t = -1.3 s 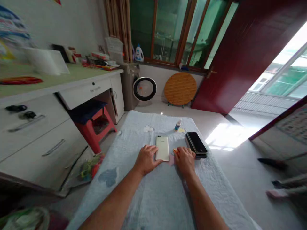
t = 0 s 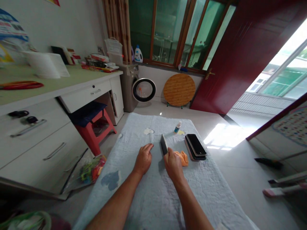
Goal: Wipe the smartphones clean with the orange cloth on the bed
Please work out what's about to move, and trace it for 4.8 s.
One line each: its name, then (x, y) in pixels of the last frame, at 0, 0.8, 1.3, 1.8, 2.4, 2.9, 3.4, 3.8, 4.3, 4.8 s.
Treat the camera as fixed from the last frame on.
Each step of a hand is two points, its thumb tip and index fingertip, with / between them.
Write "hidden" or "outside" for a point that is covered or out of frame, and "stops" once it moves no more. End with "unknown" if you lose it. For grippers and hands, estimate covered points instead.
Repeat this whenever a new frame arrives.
white and gold smartphone: (164, 146) (161, 152) (163, 154) (197, 141) (197, 143) (197, 144) (197, 144) (197, 145) (196, 144) (199, 144)
left hand: (148, 153)/(154, 145) (148, 152)/(152, 144) (148, 152)/(153, 144) (149, 152)/(153, 145) (150, 152)/(153, 146) (155, 151)/(155, 147) (190, 144)/(191, 145) (197, 141)/(201, 144) (201, 143)/(202, 146) (202, 141)/(202, 143)
right hand: (168, 154)/(165, 150) (156, 162)/(166, 152) (164, 162)/(167, 153) (198, 149)/(201, 141) (196, 150)/(201, 144) (201, 146)/(204, 142) (202, 144)/(197, 146) (200, 143)/(197, 146) (198, 145)/(197, 147) (201, 145)/(200, 148)

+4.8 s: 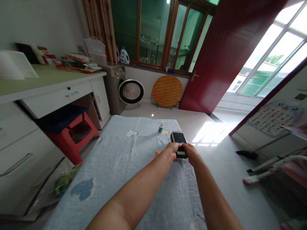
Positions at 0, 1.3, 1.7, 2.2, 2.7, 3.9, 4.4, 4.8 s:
white and gold smartphone: (180, 142) (114, 149) (115, 146) stops
stack of dark smartphones: (180, 147) hidden hidden (108, 153) stops
left hand: (182, 139)/(183, 142) (109, 144)/(116, 146) (109, 140)/(113, 142) unknown
right hand: (181, 143)/(180, 146) (114, 149)/(115, 148) (113, 146)/(114, 145) (116, 147)/(118, 149) (125, 148)/(126, 147) (160, 149)/(165, 146) (159, 149)/(166, 144) (157, 152)/(162, 145)

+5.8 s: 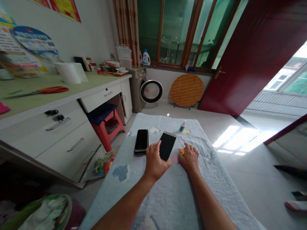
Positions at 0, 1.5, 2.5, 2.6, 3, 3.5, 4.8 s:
white and gold smartphone: (166, 147) (165, 151) (165, 151) (165, 151) (165, 151) (165, 151) (171, 152)
orange cloth: (182, 151) (182, 151) (183, 151) (182, 151) (183, 151) (184, 149) (171, 151)
left hand: (168, 158)/(162, 141) (151, 149)/(136, 136) (145, 151)/(133, 137) (145, 151)/(133, 137) (146, 149)/(130, 138) (165, 164)/(163, 151) (171, 166)/(170, 152)
right hand: (182, 152)/(185, 144) (182, 152)/(183, 147) (182, 152)/(182, 149) (182, 152)/(183, 148) (183, 151)/(184, 150) (184, 150)/(184, 149) (175, 157)/(169, 158)

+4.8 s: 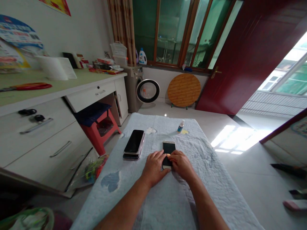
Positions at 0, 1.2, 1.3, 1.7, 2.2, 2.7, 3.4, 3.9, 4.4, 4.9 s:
orange cloth: (169, 156) (173, 168) (175, 165) (174, 148) (166, 149) (175, 146) (165, 142) (172, 142) (167, 144) (171, 145)
right hand: (173, 161)/(166, 162) (178, 168)/(172, 172) (180, 166)/(175, 169) (176, 152)/(170, 147) (170, 153)/(164, 150) (177, 151)/(171, 147) (165, 146)/(163, 146) (172, 144)/(170, 143) (167, 147)/(165, 146) (174, 146)/(171, 143)

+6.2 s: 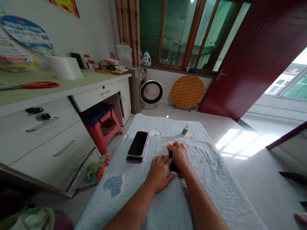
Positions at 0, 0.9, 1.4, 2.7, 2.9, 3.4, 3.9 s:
orange cloth: (170, 146) (170, 146) (179, 146) (176, 145) (169, 147) (181, 146) (176, 157)
right hand: (171, 150)/(167, 147) (171, 149)/(167, 147) (180, 147)/(177, 146) (177, 150)/(174, 146) (170, 151)/(166, 148) (182, 149)/(178, 146) (179, 160)/(174, 161)

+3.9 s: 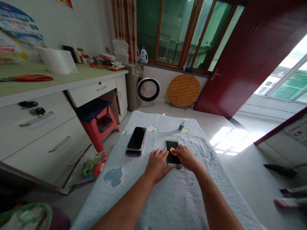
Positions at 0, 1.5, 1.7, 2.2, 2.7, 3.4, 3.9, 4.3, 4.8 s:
orange cloth: (173, 151) (170, 162) (170, 156) (169, 141) (177, 147) (177, 148) (172, 149) (175, 159) (171, 156)
right hand: (176, 153)/(171, 154) (174, 166)/(167, 168) (173, 158)/(168, 158) (170, 144)/(167, 142) (180, 150)/(175, 149) (179, 149)/(175, 149) (174, 151)/(169, 150) (179, 163)/(172, 161) (172, 160)/(166, 159)

